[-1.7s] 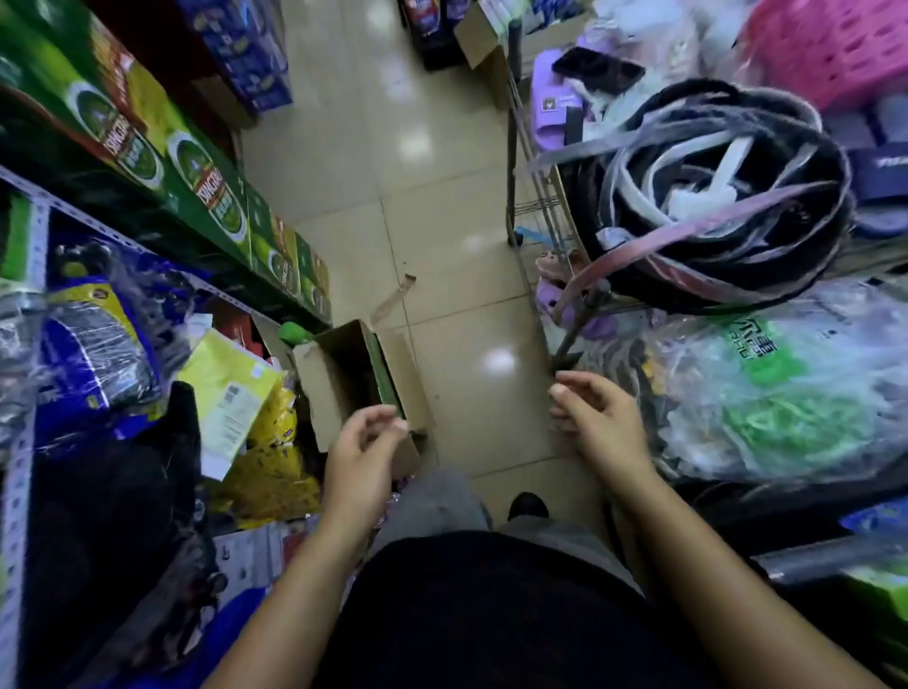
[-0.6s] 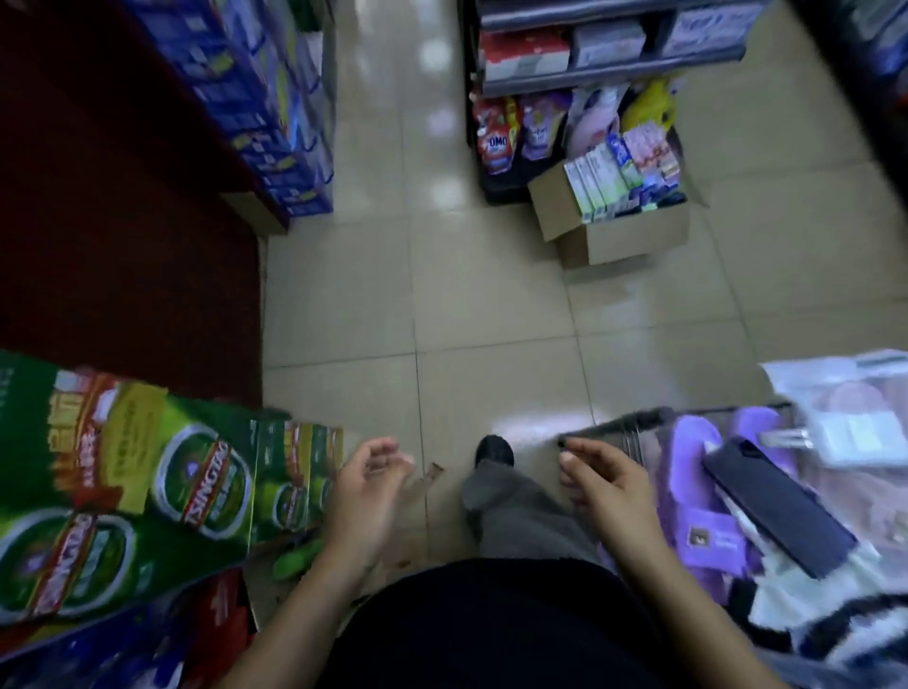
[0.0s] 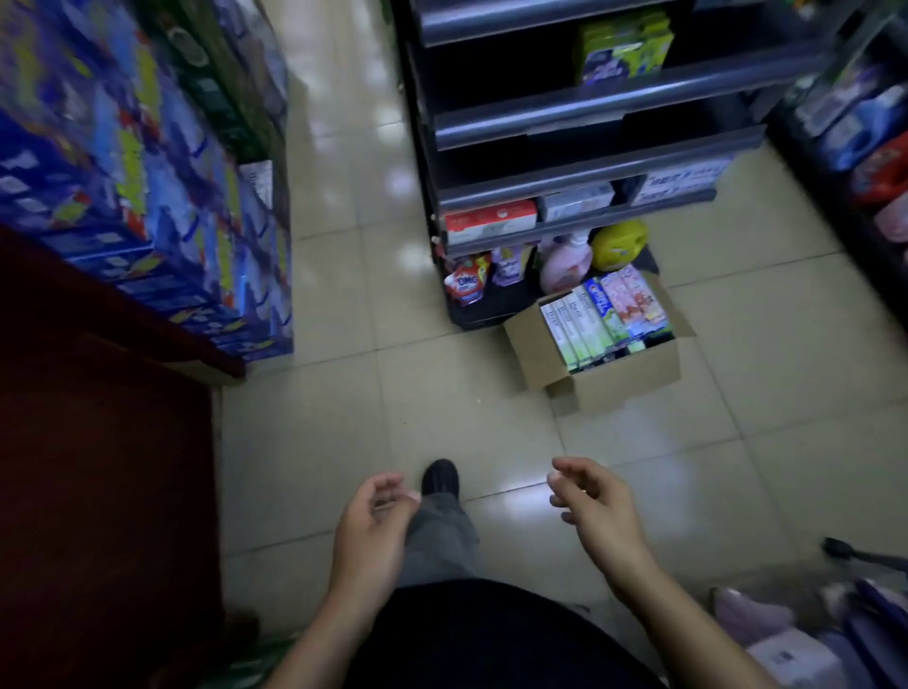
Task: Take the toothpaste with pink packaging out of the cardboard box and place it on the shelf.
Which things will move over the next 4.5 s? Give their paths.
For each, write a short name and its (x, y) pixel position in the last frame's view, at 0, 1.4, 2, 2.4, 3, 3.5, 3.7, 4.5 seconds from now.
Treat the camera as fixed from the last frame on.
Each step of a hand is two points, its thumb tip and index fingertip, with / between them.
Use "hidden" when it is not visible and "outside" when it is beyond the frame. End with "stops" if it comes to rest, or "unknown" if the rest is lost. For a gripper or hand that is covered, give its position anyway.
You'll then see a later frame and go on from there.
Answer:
pink penguin toothpaste box: (637, 298) (642, 280) (662, 257) (736, 143) (792, 74) (775, 21) (758, 31) hidden
pink penguin toothpaste box: (620, 304) (619, 299) (618, 280) (658, 185) (740, 125) (727, 73) (723, 63) (771, 49)
left hand: (412, 495)/(406, 483) (622, 281)/(609, 268) (616, 268)/(602, 259) (671, 163)/(666, 144) (764, 97)/(752, 66) (770, 14)/(759, 26) (771, 1)/(744, 28) (751, 5)/(753, 12)
right hand: (551, 476)/(550, 466) (648, 300)/(654, 299) (667, 272)/(673, 271) (754, 159)/(762, 143) (817, 71)/(835, 44) (789, 9)/outside (769, 25)/(789, 14) (776, 75)/(789, 59)

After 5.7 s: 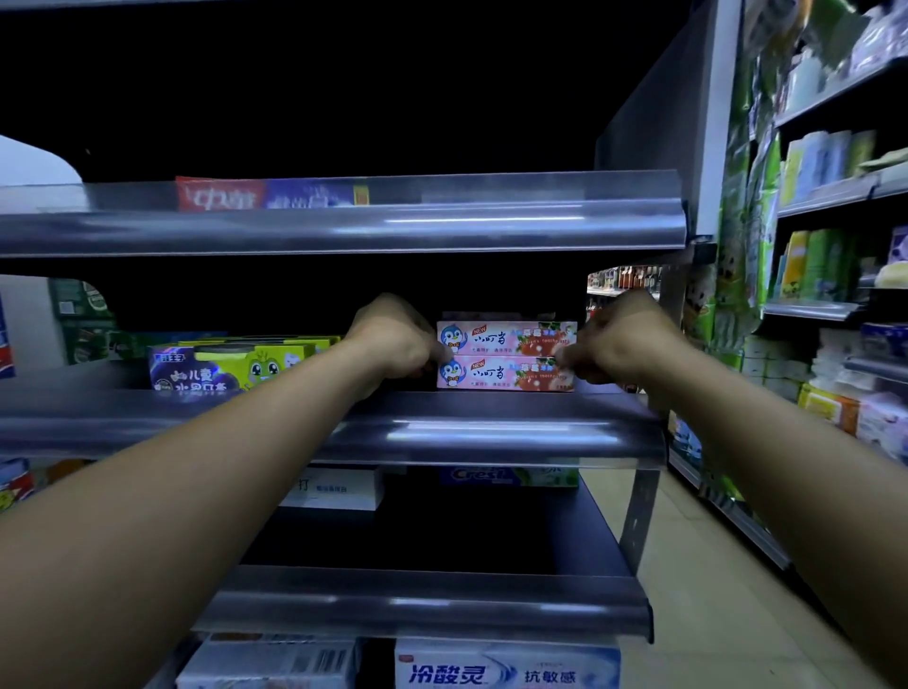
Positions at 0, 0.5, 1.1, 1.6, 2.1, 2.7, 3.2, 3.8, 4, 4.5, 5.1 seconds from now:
pink penguin toothpaste box: hidden hidden outside outside outside outside outside outside outside (484, 413) (496, 380)
pink penguin toothpaste box: outside outside outside outside outside outside outside outside outside (404, 549) (414, 412)
left hand: (453, 365)/(433, 361) (428, 336)/(405, 318) outside outside outside outside outside outside outside/(298, 650) (399, 437)/(426, 378) (424, 363)/(429, 370)
right hand: (549, 358)/(580, 358) (546, 318)/(579, 317) outside outside outside outside outside outside outside/(498, 685) (569, 423)/(557, 389) (543, 377)/(556, 364)

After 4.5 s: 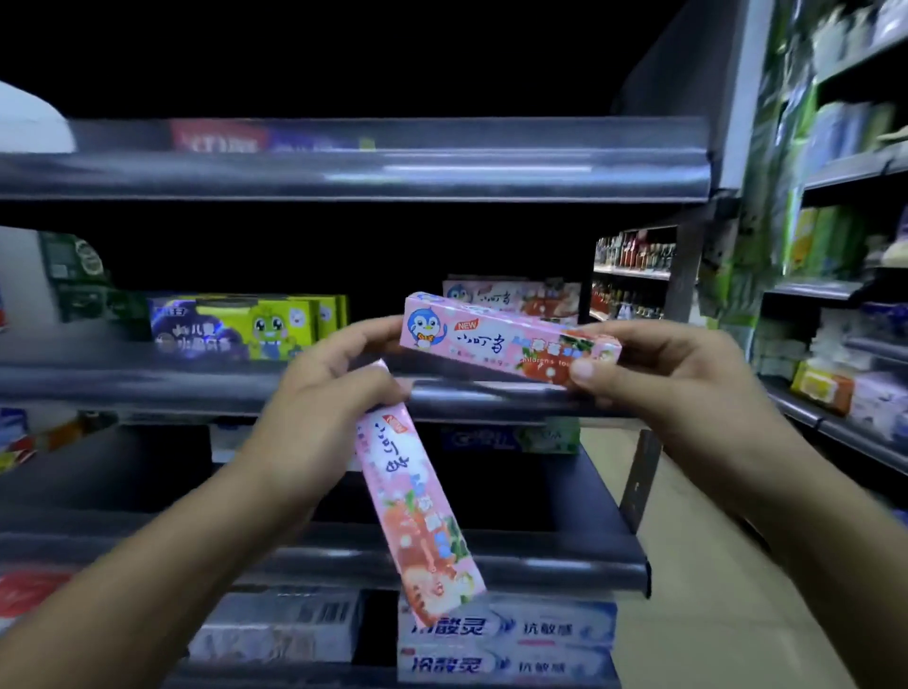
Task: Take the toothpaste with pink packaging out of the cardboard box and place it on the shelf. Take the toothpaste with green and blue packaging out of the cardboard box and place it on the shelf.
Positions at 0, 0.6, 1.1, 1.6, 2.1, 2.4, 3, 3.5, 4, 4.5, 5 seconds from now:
pink penguin toothpaste box: (511, 344) (509, 332) (554, 316) (554, 316) (517, 333) (512, 335) (499, 344) stops
pink penguin toothpaste box: (414, 497) (422, 368) (471, 322) (524, 250) (513, 301) (511, 301) (499, 311) stops
left hand: (409, 388)/(438, 328) (432, 321)/(436, 328) (418, 265)/(428, 264) (462, 258)/(457, 237) (474, 320)/(432, 305) (470, 329)/(433, 312) (417, 332)/(402, 328) outside outside outside outside
right hand: (584, 376)/(570, 344) (551, 339)/(565, 326) (568, 286)/(574, 317) (579, 272)/(594, 265) (561, 328)/(586, 325) (565, 333)/(586, 327) (533, 341)/(540, 329) outside outside outside outside

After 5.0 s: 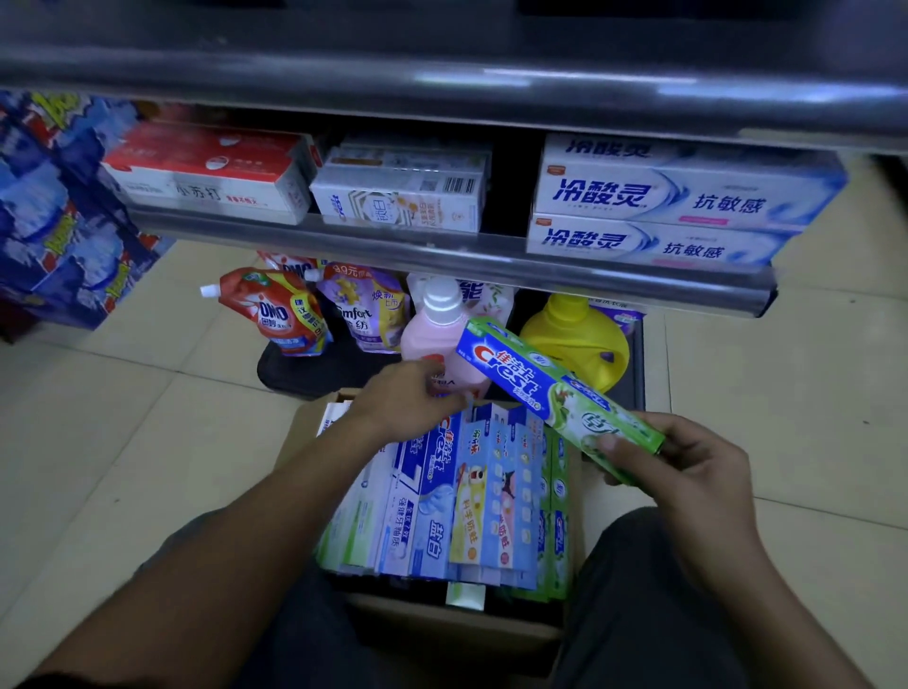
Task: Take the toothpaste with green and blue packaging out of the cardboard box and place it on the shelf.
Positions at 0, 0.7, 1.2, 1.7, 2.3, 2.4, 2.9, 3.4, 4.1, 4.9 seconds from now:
green and blue Crest toothpaste box: (559, 398) (563, 410) (575, 280) (752, 28) outside outside outside outside outside outside
blue Crest toothpaste box: (438, 490) (422, 437) (379, 348) (411, 164) (540, 68) (529, 102) (567, 91) outside outside outside
left hand: (472, 394)/(454, 382) (414, 354)/(416, 343) (359, 242)/(382, 222) (437, 124)/(488, 64) outside outside outside outside outside outside
right hand: (607, 452)/(610, 426) (619, 456)/(612, 430) (668, 339)/(663, 299) (796, 202)/(905, 100) outside outside outside (794, 110)/(875, 13) outside outside

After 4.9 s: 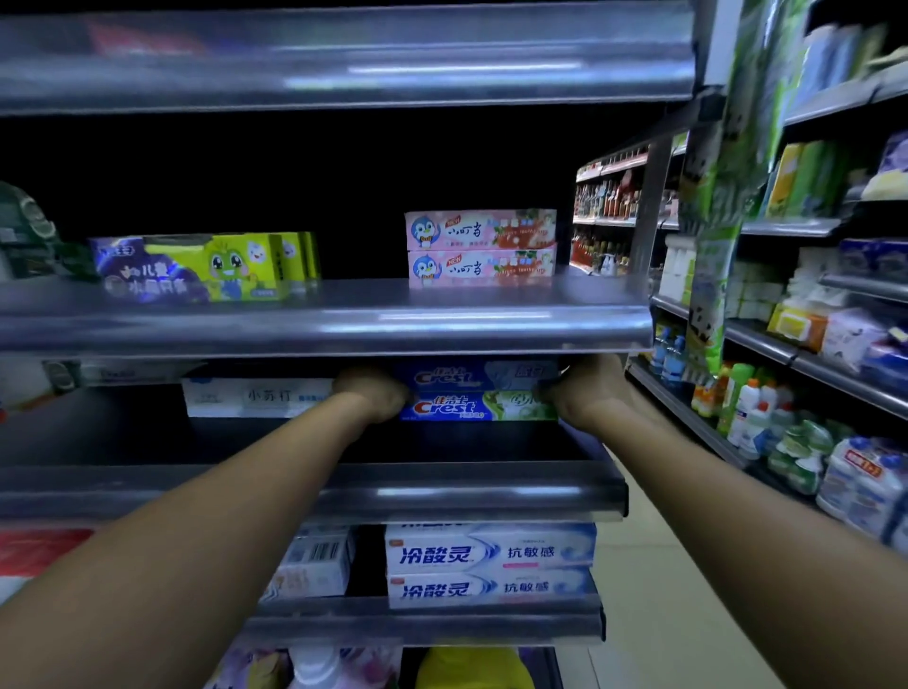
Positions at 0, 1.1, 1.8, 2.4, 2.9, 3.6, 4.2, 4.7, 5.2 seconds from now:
blue and yellow toothpaste box: hidden outside outside outside (476, 634) (491, 231) (489, 275) (487, 271) (484, 265)
blue and pink toothpaste box: outside outside outside outside outside (352, 352) (443, 322) (451, 162) (482, 135)
left hand: (418, 388)/(390, 380) outside outside outside outside/(321, 619) (348, 305)/(400, 246) (423, 275)/(410, 275) (354, 216)/(345, 191) (408, 206)/(372, 167)
right hand: (535, 390)/(549, 370) outside outside outside (549, 674)/(541, 618) (571, 243)/(596, 196) (538, 264)/(542, 251) (538, 240)/(540, 250) (556, 214)/(575, 178)

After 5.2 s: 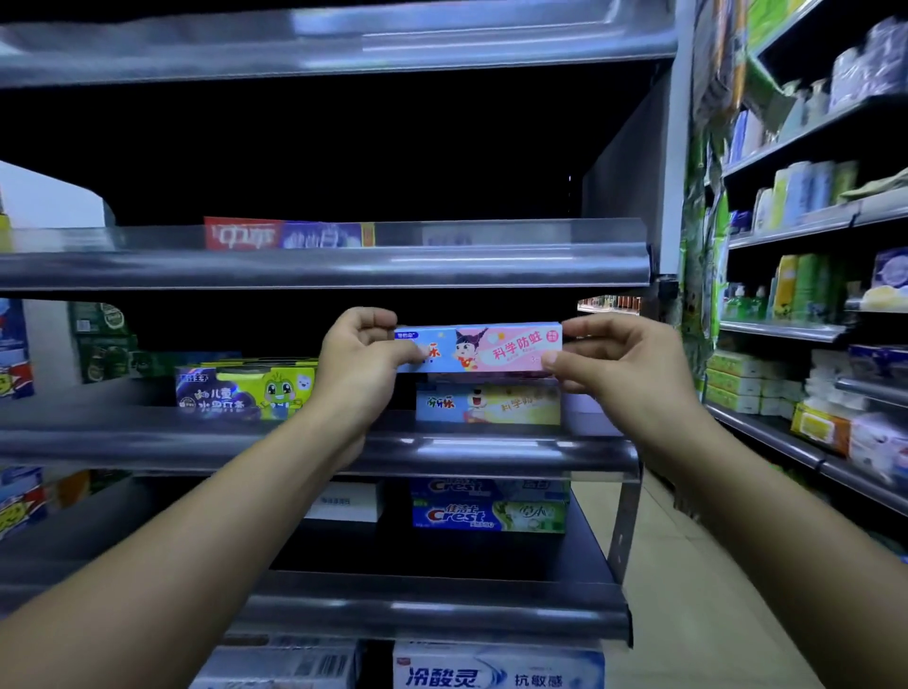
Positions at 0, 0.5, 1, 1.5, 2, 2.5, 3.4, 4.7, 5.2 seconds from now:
blue and pink toothpaste box: (478, 348) (486, 362) (492, 360) hidden hidden hidden hidden hidden (487, 370)
white and blue Crest 7 toothpaste box: outside outside outside outside outside outside outside outside (481, 580)
left hand: (428, 351)/(401, 323) (436, 382)/(414, 351) (438, 379)/(418, 375) (333, 670)/(337, 634) outside outside outside outside/(307, 685) (351, 591)/(392, 545)
right hand: (547, 365)/(561, 338) (542, 392)/(555, 349) (553, 387)/(552, 349) (487, 653)/(492, 635) outside outside outside outside (553, 576)/(569, 552)

